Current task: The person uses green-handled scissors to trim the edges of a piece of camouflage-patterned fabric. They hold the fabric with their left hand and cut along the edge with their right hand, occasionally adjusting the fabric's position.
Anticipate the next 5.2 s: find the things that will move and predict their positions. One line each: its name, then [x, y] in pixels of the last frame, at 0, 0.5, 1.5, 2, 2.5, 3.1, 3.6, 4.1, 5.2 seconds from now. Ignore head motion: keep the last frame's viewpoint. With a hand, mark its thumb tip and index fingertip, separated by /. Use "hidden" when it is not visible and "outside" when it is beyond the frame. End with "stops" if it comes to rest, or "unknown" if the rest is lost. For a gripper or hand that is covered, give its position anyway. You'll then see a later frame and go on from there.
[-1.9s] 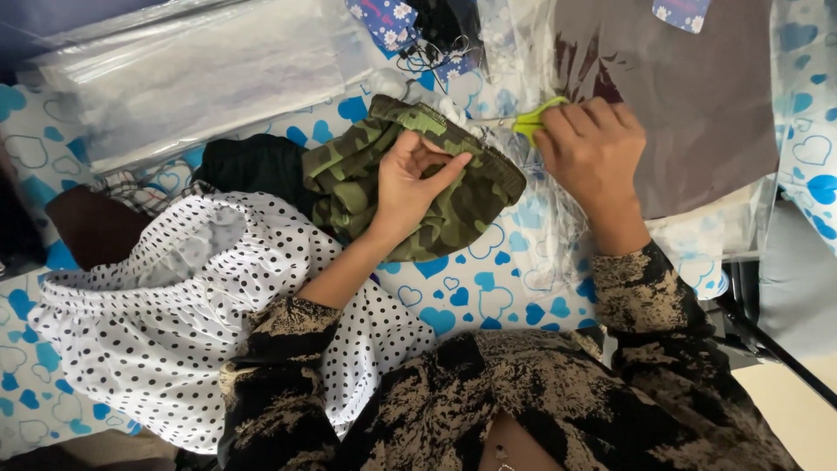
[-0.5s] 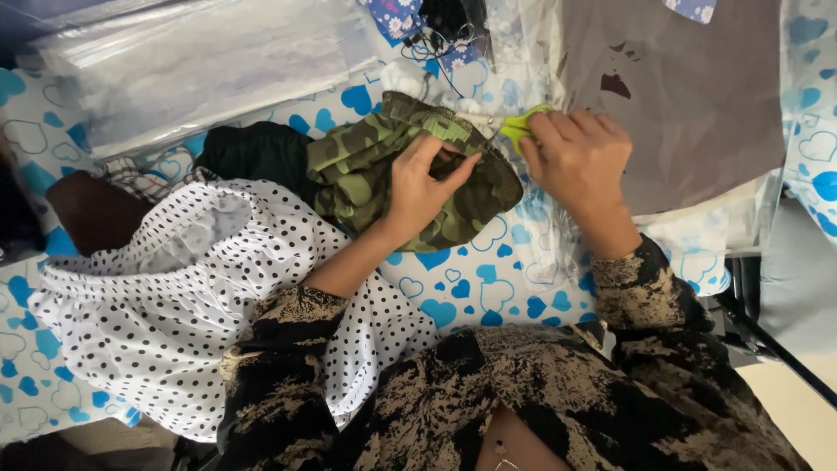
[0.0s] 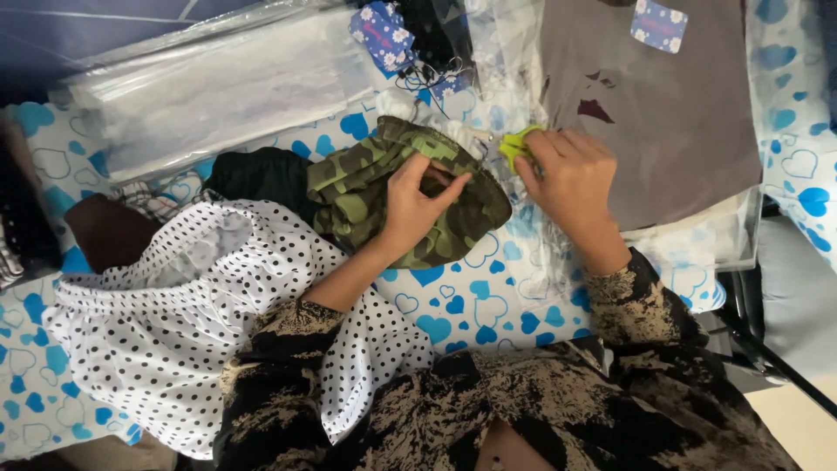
green-handled scissors: [505, 144] [475, 220] [499, 152] [500, 154] [482, 158] [486, 158] [491, 158] [485, 156] [523, 156]
camouflage fabric garment: [407, 194] [389, 189] [402, 184] [404, 187] [399, 183] [400, 182] [401, 179] [403, 180] [418, 189]
left hand: [459, 179]/[446, 156] [349, 115]/[371, 100] [433, 170]/[438, 158] [441, 180]/[441, 156] [454, 182]/[447, 170] [450, 174]/[447, 162] [447, 174]/[443, 168] [461, 182]/[446, 190] [471, 212]/[456, 180]
right hand: [514, 155]/[525, 148] [479, 208]/[469, 204] [511, 147]/[524, 146] [502, 156]/[526, 153] [495, 159]/[513, 156] [499, 155]/[515, 156] [504, 152]/[518, 153] [500, 154]/[512, 154] [507, 156]/[512, 156]

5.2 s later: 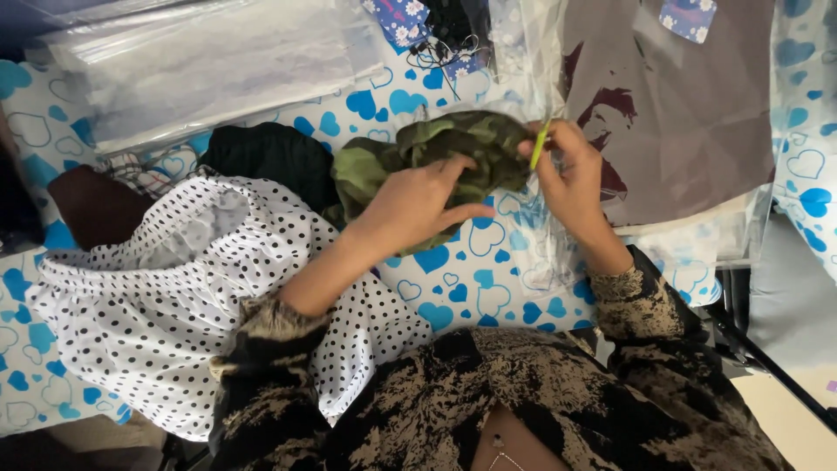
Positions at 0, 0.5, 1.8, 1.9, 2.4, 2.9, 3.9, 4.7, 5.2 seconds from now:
green-handled scissors: [539, 144] [604, 208] [528, 132] [514, 146] [508, 144] [514, 140] [496, 155] [504, 150] [529, 132]
camouflage fabric garment: [426, 173] [434, 164] [401, 160] [398, 160] [399, 159] [399, 163] [395, 158] [393, 157] [402, 159]
left hand: [481, 200]/[466, 165] [327, 100]/[383, 87] [462, 160]/[452, 130] [465, 161]/[455, 128] [461, 161]/[454, 127] [462, 162]/[453, 135] [475, 161]/[453, 176] [458, 162]/[445, 177] [454, 142]/[454, 136]
right hand: [522, 143]/[527, 143] [580, 233]/[557, 222] [536, 130]/[557, 138] [524, 140]/[553, 143] [522, 138]/[546, 146] [527, 139]/[548, 149] [505, 158]/[534, 158] [521, 154]/[542, 157] [532, 138]/[558, 143]

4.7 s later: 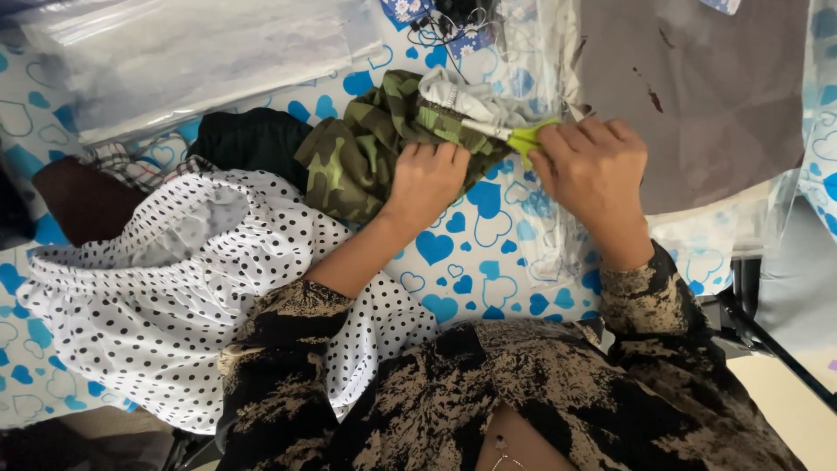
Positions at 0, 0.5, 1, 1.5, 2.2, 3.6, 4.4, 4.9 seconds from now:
green-handled scissors: [513, 136] [541, 116] [528, 125] [526, 122] [541, 146] [542, 117] [549, 123] [517, 146]
left hand: [464, 148]/[450, 165] [460, 129]/[459, 122] [436, 123]/[448, 121] [428, 121]/[439, 102] [477, 156]/[481, 148] [424, 111]/[416, 143] [411, 105]/[441, 117] [495, 148]/[480, 133]
right hand: [532, 141]/[554, 144] [544, 123]/[571, 128] [533, 129]/[562, 136] [538, 124]/[561, 132] [533, 150]/[575, 140] [551, 117]/[574, 124] [531, 127]/[540, 131] [498, 155]/[509, 151]

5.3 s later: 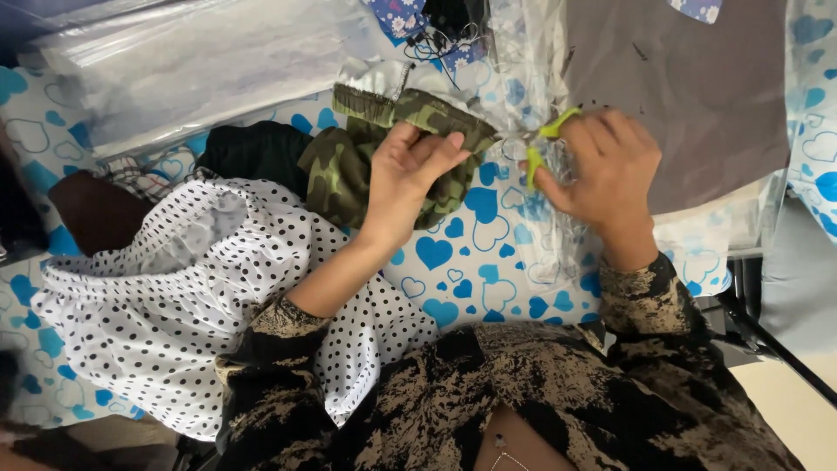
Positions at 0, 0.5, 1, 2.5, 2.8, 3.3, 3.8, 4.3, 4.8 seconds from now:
green-handled scissors: [531, 140] [525, 136] [511, 143] [517, 125] [525, 129] [651, 87] [524, 119] [533, 127] [519, 126]
camouflage fabric garment: [395, 152] [397, 151] [397, 150] [402, 148] [418, 148] [431, 147] [459, 179] stops
left hand: [456, 146]/[450, 121] [452, 148]/[441, 117] [435, 140]/[435, 119] [459, 157]/[457, 139] [461, 183]/[464, 145] [329, 158]/[325, 123] [359, 104]/[373, 99] [446, 142]/[439, 135] [444, 142]/[416, 112]
right hand: [534, 149]/[561, 140] [533, 143]/[557, 146] [517, 151]/[546, 149] [494, 153]/[492, 109] [484, 172]/[485, 130] [609, 135]/[613, 125] [492, 140]/[497, 117] [495, 151]/[503, 132] [523, 140]/[547, 114]

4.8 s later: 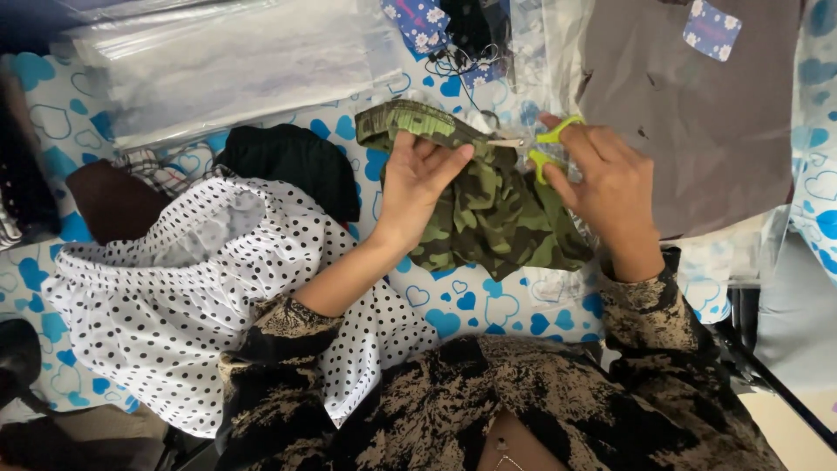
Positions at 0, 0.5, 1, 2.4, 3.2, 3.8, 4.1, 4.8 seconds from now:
green-handled scissors: [532, 145] [525, 153] [549, 136] [538, 147] [529, 165] [535, 153] [525, 167] [512, 170]
left hand: [458, 156]/[432, 125] [459, 150]/[429, 142] [463, 155]/[442, 132] [485, 171]/[455, 180] [487, 175]/[459, 179] [495, 185]/[468, 183] [481, 182]/[462, 194] [485, 180]/[466, 143]
right hand: [534, 159]/[560, 136] [538, 166]/[559, 146] [553, 144]/[573, 146] [540, 156]/[566, 159] [530, 165]/[563, 165] [537, 158]/[562, 162] [532, 163]/[556, 169] [521, 171]/[550, 173]

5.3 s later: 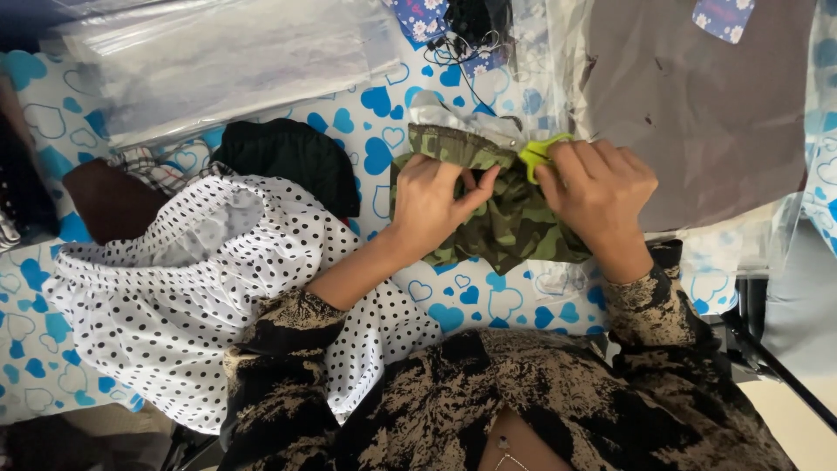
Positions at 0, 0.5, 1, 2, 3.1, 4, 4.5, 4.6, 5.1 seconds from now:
green-handled scissors: [527, 150] [530, 161] [561, 153] [543, 147] [535, 146] [515, 158] [526, 148] [547, 145] [545, 181]
left hand: [486, 174]/[472, 140] [500, 177]/[476, 176] [481, 168]/[456, 127] [477, 163]/[471, 142] [489, 166]/[468, 179] [489, 169]/[471, 121] [494, 172]/[477, 134] [499, 179]/[479, 140] [444, 135]/[445, 130]
right hand: [534, 153]/[556, 159] [515, 157]/[523, 146] [551, 156]/[573, 141] [546, 147]/[573, 148] [537, 151]/[563, 155] [522, 163]/[550, 162] [535, 155]/[553, 162] [543, 145]/[551, 150] [521, 191]/[526, 181]

